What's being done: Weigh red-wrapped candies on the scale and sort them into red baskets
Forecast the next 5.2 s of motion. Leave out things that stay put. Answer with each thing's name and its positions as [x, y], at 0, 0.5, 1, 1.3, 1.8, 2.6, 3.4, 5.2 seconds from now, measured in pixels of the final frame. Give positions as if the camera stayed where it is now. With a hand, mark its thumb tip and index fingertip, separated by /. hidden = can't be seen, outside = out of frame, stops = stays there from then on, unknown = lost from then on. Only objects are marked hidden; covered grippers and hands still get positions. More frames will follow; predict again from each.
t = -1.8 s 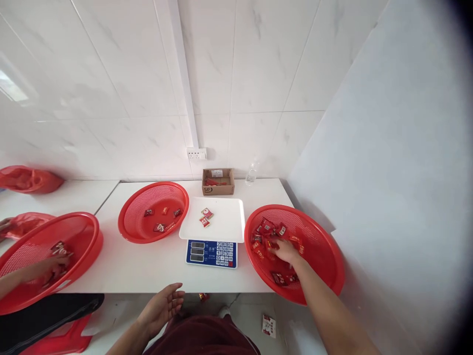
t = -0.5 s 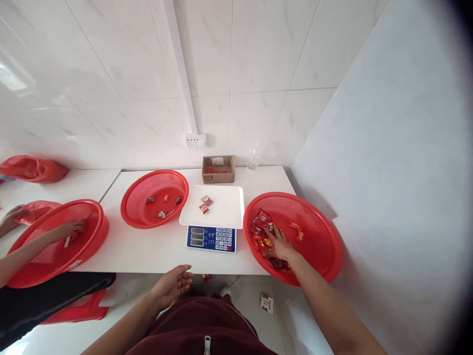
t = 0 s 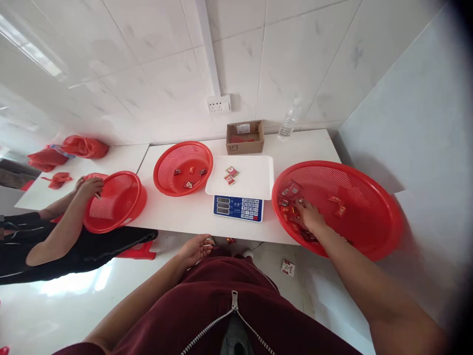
handful of red candy packets: [296, 210] [295, 211] [306, 201] [299, 199] [234, 157] [217, 159] [262, 171] hidden
left hand: [210, 234]/[211, 236] [211, 233]/[211, 234] [217, 223]/[217, 223] [227, 217]/[227, 219] [220, 206]/[221, 209] [190, 185]/[190, 186] [224, 193]/[228, 199] [252, 252]/[250, 249]
right hand: [291, 216]/[293, 201] [292, 217]/[292, 208] [301, 210]/[309, 208] [315, 211]/[326, 215] [265, 185]/[273, 188] [247, 170]/[252, 170] [299, 182]/[297, 180] unknown

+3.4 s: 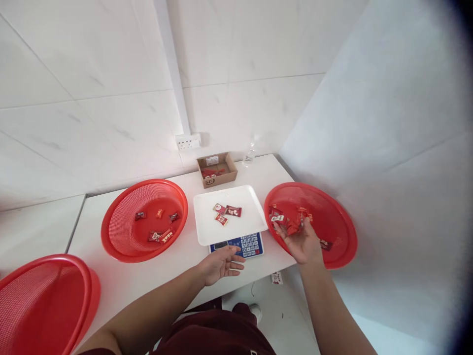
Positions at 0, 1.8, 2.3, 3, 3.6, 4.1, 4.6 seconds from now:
handful of red candy packets: [291, 222] hidden hidden outside [300, 261] [311, 226] [311, 226]
left hand: [238, 248]/[239, 251] [245, 282]/[242, 279] [270, 328]/[267, 331] outside [251, 280]/[245, 278] [244, 264]/[239, 263] [248, 263]/[243, 262]

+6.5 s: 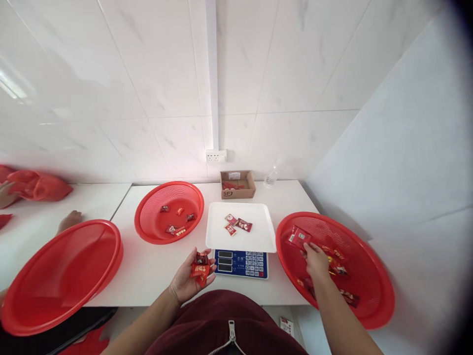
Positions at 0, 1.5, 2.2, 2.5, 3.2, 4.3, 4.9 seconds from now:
large red packet with white label: [299, 238] [233, 219] stops
small orange-red candy: [200, 269] [200, 279] [211, 286] [212, 286] [192, 285] [189, 293] [223, 240]
small dark candy: [202, 258] [239, 236] stops
left hand: [198, 247]/[209, 250] [207, 269]/[209, 265] [215, 290]/[214, 291] [213, 293]/[207, 295] [197, 288]/[194, 290] [199, 286]/[201, 277] [228, 281]/[222, 255]
right hand: [302, 238]/[301, 237] [237, 253]/[238, 247] [214, 281]/[215, 290] [210, 285]/[212, 301] [194, 280]/[197, 298] [209, 263]/[208, 266] [217, 295]/[208, 273]

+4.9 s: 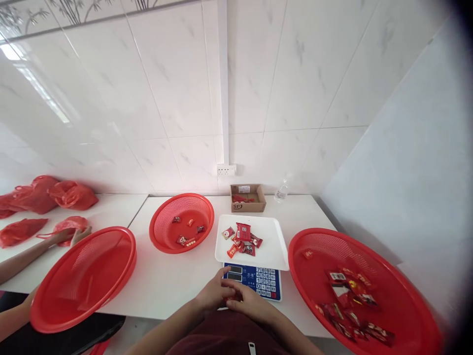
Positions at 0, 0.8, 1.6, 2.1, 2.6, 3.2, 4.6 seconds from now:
red plastic basket: [182, 223] [182, 223] [182, 223] [182, 223] [182, 223] [182, 223] [100, 264]
red plastic basket: [84, 278] [84, 278] [84, 278] [84, 278] [85, 278] [107, 263] [183, 244]
left hand: [238, 294]/[232, 268] [245, 308]/[237, 296] [234, 326]/[229, 317] [196, 302]/[198, 297] [134, 258]/[122, 253] [165, 226]/[145, 220] [151, 252]/[164, 248]
right hand: [226, 306]/[218, 284] [256, 270]/[254, 269] [259, 250]/[253, 251] [229, 248]/[221, 240] [241, 258]/[241, 253] [253, 286]/[255, 282] [245, 267]/[240, 260]

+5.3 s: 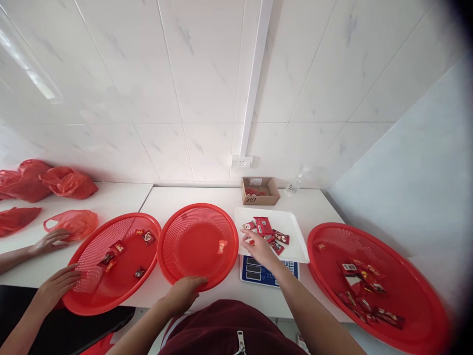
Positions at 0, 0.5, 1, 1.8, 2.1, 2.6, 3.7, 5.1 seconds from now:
red plastic basket: [198, 246] [198, 246] [198, 247] [197, 248] hidden hidden [194, 249] [194, 197]
small red and white candy: [249, 226] [249, 226] [249, 226] [250, 230] [188, 245] [188, 245] [188, 245] hidden
small red and white candy: hidden [258, 237] [257, 236] [179, 246] [179, 246] [179, 246] [179, 246] hidden
long dark red candy packet: [282, 238] [282, 238] [282, 238] [282, 238] [282, 238] [282, 238] [217, 247] hidden
large red packet with white label: [262, 226] [262, 226] [262, 226] [262, 226] [258, 225] [248, 223] [208, 210] [208, 210]
small orange-red candy: [222, 247] [182, 262] [182, 262] [182, 262] [182, 262] [182, 262] [182, 262] hidden
small dark candy: [277, 248] [271, 245] [184, 264] [184, 264] [184, 264] [184, 264] [184, 264] hidden
right hand: [246, 240]/[243, 231] [268, 248]/[267, 246] [259, 240]/[254, 235] [248, 231]/[245, 231] unknown

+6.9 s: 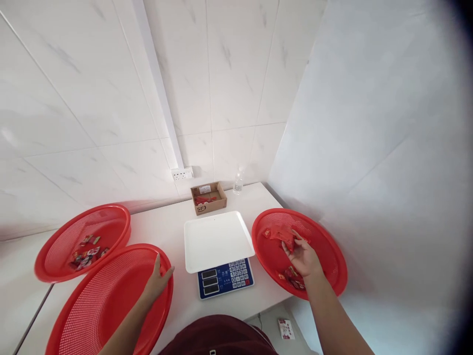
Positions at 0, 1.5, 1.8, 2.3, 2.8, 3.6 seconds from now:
plain red packet: [279, 235] [215, 236] stops
bunch of red packets: [290, 242] [184, 288] [185, 290] [186, 291] [182, 298] [180, 301]
bunch of red and white candies: hidden [293, 273] [290, 264] [286, 250] [224, 242] [212, 252]
left hand: [173, 264]/[158, 256] [185, 283]/[184, 279] [184, 286]/[182, 281] [186, 287]/[185, 283] [180, 293]/[181, 290] [178, 296]/[180, 292]
right hand: [293, 239]/[293, 232] [288, 264]/[292, 252] unknown

